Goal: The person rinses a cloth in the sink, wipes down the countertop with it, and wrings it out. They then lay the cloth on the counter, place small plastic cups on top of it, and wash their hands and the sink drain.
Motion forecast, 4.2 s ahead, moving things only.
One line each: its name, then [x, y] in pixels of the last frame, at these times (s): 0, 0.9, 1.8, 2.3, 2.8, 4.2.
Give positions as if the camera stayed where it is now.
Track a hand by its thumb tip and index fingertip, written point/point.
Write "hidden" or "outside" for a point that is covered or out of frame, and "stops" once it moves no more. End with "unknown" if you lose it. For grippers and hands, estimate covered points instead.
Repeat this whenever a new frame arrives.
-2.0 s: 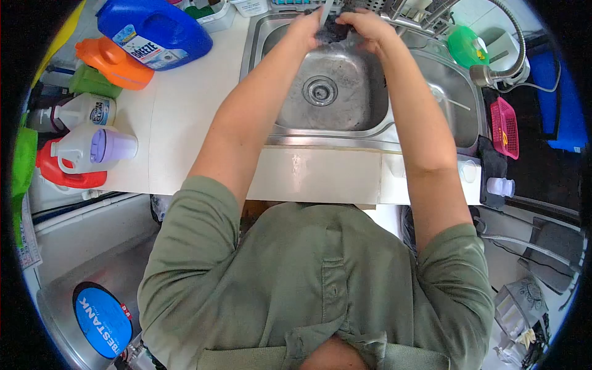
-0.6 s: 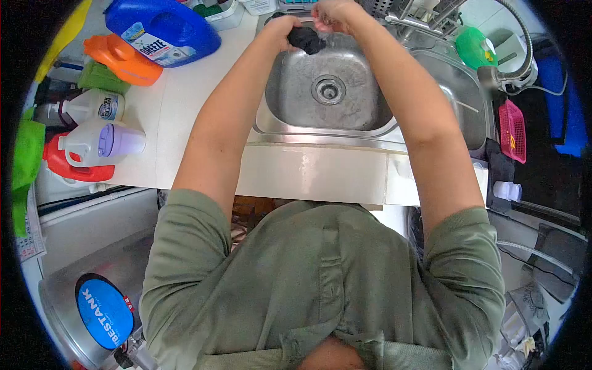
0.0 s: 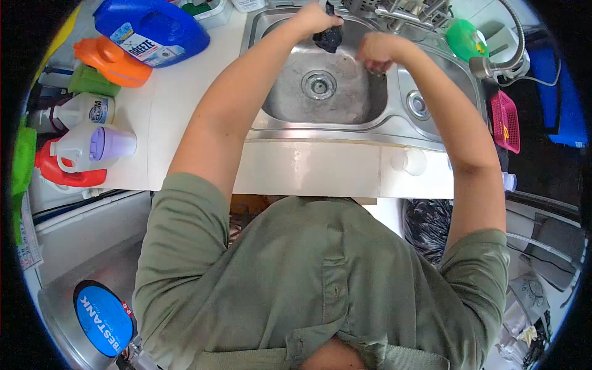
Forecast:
dark gray cloth: [327, 35] [299, 53] [332, 21] [322, 23] [284, 36] [318, 21]
left hand: [341, 15]/[327, 27] [304, 42]/[290, 36] outside outside [288, 15]/[282, 11] [327, 8]/[326, 2]
right hand: [357, 60]/[364, 63] [302, 22]/[308, 25] [329, 15]/[321, 1] [309, 11]/[309, 11] outside/[298, 4] [349, 5]/[353, 7]

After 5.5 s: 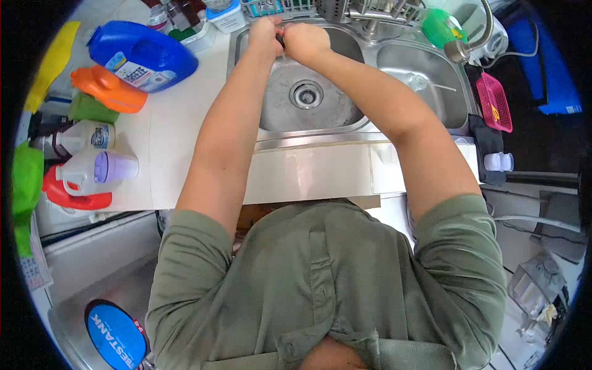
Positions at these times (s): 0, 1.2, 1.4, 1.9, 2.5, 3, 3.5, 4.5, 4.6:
dark gray cloth: [280, 39] [158, 116] [155, 193] [241, 67] [136, 188] [172, 120] [243, 94] [230, 83] [233, 99]
plastic cup with purple lid: [116, 167] [116, 167] [113, 166] [110, 183] [105, 224] [109, 178] [118, 125] [116, 136] [116, 136]
left hand: [273, 16]/[277, 19] [125, 169]/[112, 193] [125, 161]/[109, 182] [118, 178]/[105, 187] [115, 216]/[106, 219] [123, 177]/[111, 175] [133, 126]/[114, 131] [132, 172]/[119, 168] [139, 165]/[125, 158]
right hand: [286, 44]/[292, 37] [164, 119]/[152, 114] [165, 215]/[155, 203] [233, 56]/[233, 50] [133, 188]/[126, 178] [162, 121]/[164, 98] [235, 69]/[235, 58] [227, 90]/[231, 77] [230, 110]/[234, 93]

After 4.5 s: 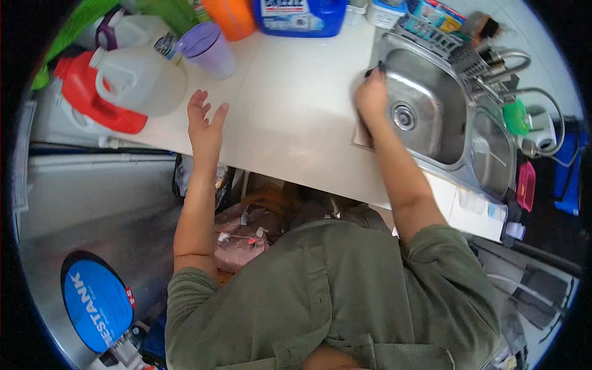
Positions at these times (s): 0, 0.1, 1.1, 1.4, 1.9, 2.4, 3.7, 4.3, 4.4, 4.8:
dark gray cloth: [374, 76] [376, 93] [362, 47] [362, 112] [442, 156] [191, 133] [467, 99] [443, 84] [445, 83] [452, 87]
left hand: [226, 105]/[200, 91] [249, 101]/[223, 82] [194, 199]/[183, 193] [208, 171]/[198, 163] [287, 148]/[281, 134] [192, 137]/[185, 129] [453, 92]/[453, 82] [460, 79]/[456, 63] [461, 78]/[457, 64] [470, 77]/[468, 72]
right hand: [369, 81]/[375, 70] [368, 102]/[378, 88] [362, 34]/[364, 29] [370, 100]/[371, 96] [441, 140]/[446, 144] [290, 149]/[290, 118] [489, 99]/[487, 93] [479, 78]/[479, 79] [479, 79]/[478, 77] [463, 77]/[460, 68]

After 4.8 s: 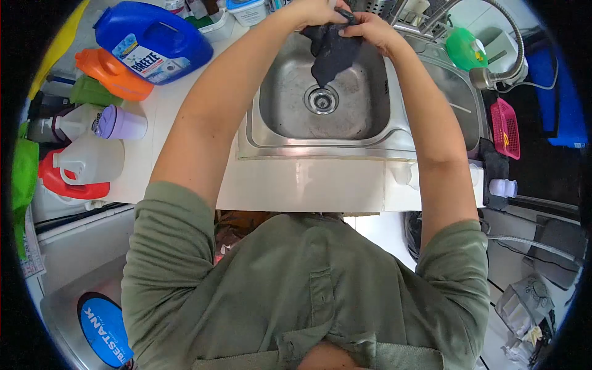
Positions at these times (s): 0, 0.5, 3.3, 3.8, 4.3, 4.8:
dark gray cloth: [333, 48] [311, 38] hidden [269, 35] [290, 45] [337, 54]
left hand: [345, 25]/[345, 21] outside unknown
right hand: [343, 29]/[339, 21] [325, 35]/[323, 31] unknown

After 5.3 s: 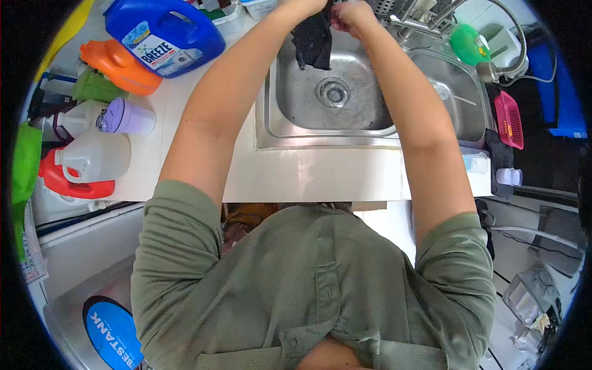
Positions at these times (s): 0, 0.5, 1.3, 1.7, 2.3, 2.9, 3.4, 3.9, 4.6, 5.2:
dark gray cloth: [314, 39] [315, 42] [338, 41] [328, 41] [346, 35] [392, 52] [393, 62] [339, 33] [340, 40] [333, 39]
left hand: outside [341, 9]/[338, 6] [349, 44]/[345, 52] [323, 71]/[318, 84] [287, 41]/[293, 58] [355, 30]/[354, 52] [367, 39]/[358, 38] [326, 71]/[322, 70] [355, 24]/[355, 28] [337, 47]/[333, 57]
right hand: [338, 5]/[333, 9] [331, 16]/[332, 17] outside outside [339, 6]/[337, 9] [378, 17]/[390, 21] [388, 25]/[396, 27] [334, 7]/[343, 6] outside outside

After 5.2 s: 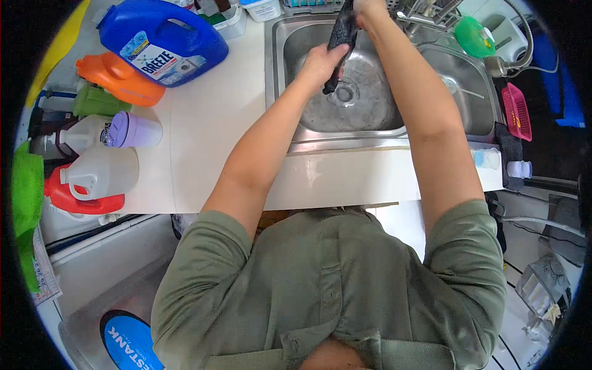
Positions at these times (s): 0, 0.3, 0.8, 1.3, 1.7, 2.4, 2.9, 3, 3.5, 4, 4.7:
dark gray cloth: [341, 39] [337, 33] [339, 35] [337, 37] [347, 32] [358, 65] [360, 38] [358, 38] [347, 37] [343, 48] [349, 42]
left hand: [347, 47]/[343, 57] [335, 57]/[333, 68] [332, 75]/[323, 88] [328, 86]/[310, 94] [314, 72]/[318, 63] [360, 27]/[360, 31] [376, 12]/[363, 7] [373, 11]/[360, 6] [356, 3]/[353, 8] [351, 18]/[357, 25] [367, 17]/[360, 12]
right hand: outside outside outside outside outside [357, 17]/[358, 28] [319, 138]/[327, 134] [344, 134]/[352, 133] [379, 27]/[375, 37] [361, 21]/[372, 38] [392, 11]/[397, 13]

